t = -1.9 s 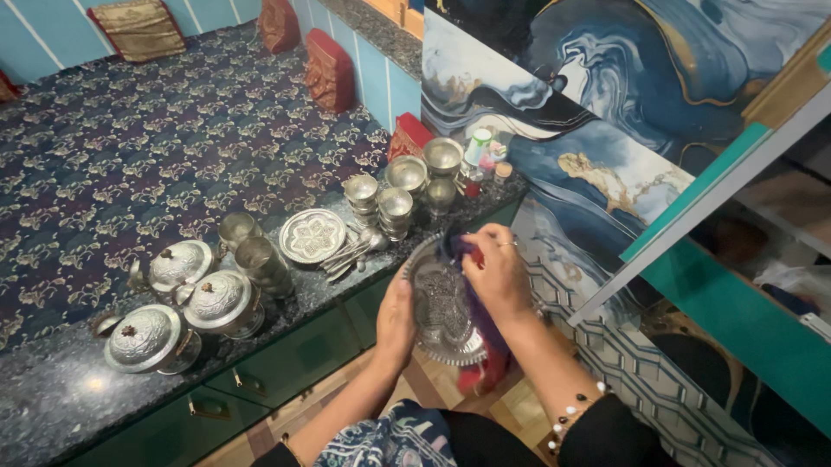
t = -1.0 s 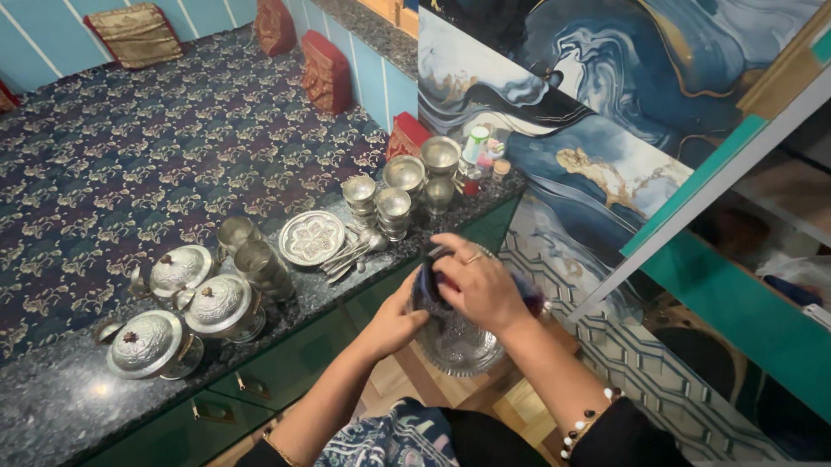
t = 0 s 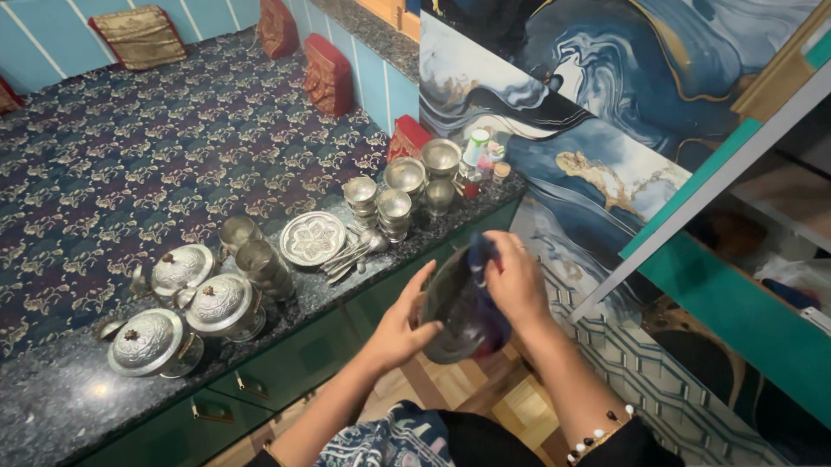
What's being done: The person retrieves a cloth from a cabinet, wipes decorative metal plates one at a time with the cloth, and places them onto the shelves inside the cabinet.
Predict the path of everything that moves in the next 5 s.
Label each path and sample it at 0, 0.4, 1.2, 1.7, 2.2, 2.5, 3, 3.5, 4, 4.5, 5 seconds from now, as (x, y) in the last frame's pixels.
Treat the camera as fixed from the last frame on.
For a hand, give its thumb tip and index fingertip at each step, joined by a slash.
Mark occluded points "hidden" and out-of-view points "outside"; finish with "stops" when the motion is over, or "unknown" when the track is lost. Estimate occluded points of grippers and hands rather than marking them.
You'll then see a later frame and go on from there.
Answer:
large embossed silver plate: (460, 305) (463, 314) (456, 278) (447, 270) (473, 310) (463, 307) (441, 266) (446, 264) (449, 291) (435, 277) (442, 290)
blue and red cloth: (486, 293) (478, 283) (455, 328) (453, 339) (492, 302) (506, 336) (436, 346) (449, 329) (472, 346) (492, 281) (487, 323)
left hand: (431, 322)/(431, 260) (426, 321)/(434, 269) (414, 283)/(416, 258) (404, 276)/(402, 248) (438, 292)/(440, 265) (433, 293)/(435, 264) (397, 281)/(392, 257) (398, 274)/(402, 260) (394, 270)/(404, 277) (384, 262)/(406, 254) (386, 268)/(410, 263)
right hand: (491, 258)/(488, 231) (457, 272)/(455, 258) (432, 333)/(428, 317) (438, 335)/(437, 322) (458, 282)/(456, 270) (477, 269)/(478, 258) (431, 328)/(431, 311) (457, 299)/(454, 287) (503, 275)/(499, 264) (483, 282)/(475, 249) (506, 251)/(506, 237)

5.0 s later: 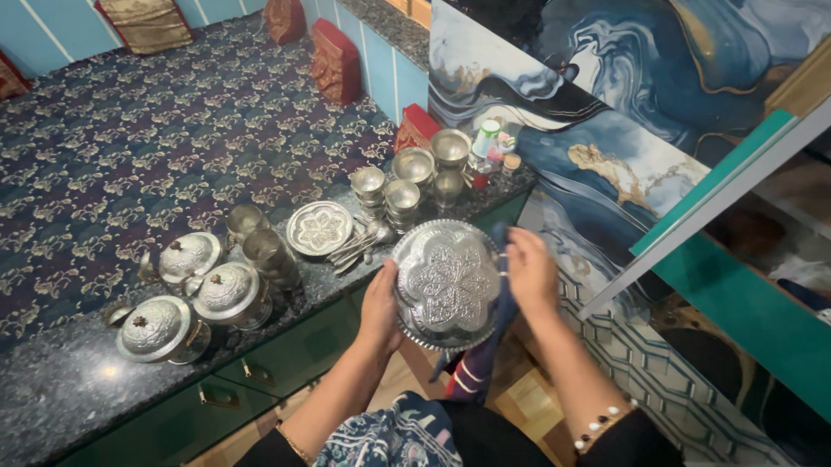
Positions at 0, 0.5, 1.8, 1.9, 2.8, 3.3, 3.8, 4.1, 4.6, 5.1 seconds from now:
large embossed silver plate: (445, 284) (422, 274) (472, 291) (470, 295) (462, 301) (455, 320) (451, 283) (463, 305) (466, 296) (466, 291)
blue and red cloth: (491, 318) (513, 289) (450, 292) (452, 296) (496, 299) (490, 290) (449, 295) (499, 309) (492, 330) (489, 274)
left hand: (389, 261)/(413, 256) (365, 254)/(389, 247) (415, 266)/(436, 264) (416, 267)/(437, 265) (452, 311)/(447, 285) (444, 307)/(447, 301) (398, 266)/(418, 275) (422, 282)/(435, 302) (422, 292)/(438, 300) (460, 311)/(458, 292)
right hand: (511, 244)/(512, 230) (506, 305)/(516, 298) (419, 319)/(435, 269) (423, 305)/(435, 260) (494, 252)/(500, 236) (469, 271)/(482, 244) (427, 314)/(442, 292) (486, 243)/(500, 232) (520, 252)/(512, 249) (470, 250)/(485, 235)

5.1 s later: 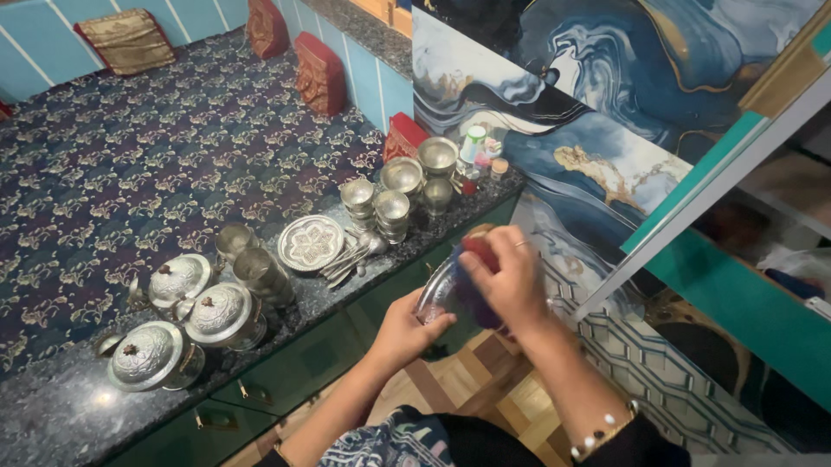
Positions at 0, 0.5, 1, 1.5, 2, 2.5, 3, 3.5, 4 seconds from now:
large embossed silver plate: (458, 298) (461, 298) (463, 320) (454, 307) (464, 307) (451, 310) (462, 302) (452, 310) (436, 268)
blue and red cloth: (480, 282) (483, 284) (485, 281) (466, 281) (494, 283) (459, 269) (488, 312) (463, 282) (443, 301)
left hand: (453, 318)/(450, 300) (455, 316)/(452, 297) (463, 334)/(466, 307) (453, 322)/(453, 289) (455, 340)/(459, 314) (449, 324)/(448, 282) (450, 338)/(454, 295) (448, 331)/(450, 300) (404, 285)/(414, 271)
right hand: (461, 258)/(475, 243) (468, 254)/(488, 238) (460, 264)/(475, 244) (446, 280)/(465, 257) (481, 256)/(493, 248) (439, 283)/(452, 261) (500, 240)/(503, 235) (445, 275)/(459, 244) (426, 323)/(435, 285)

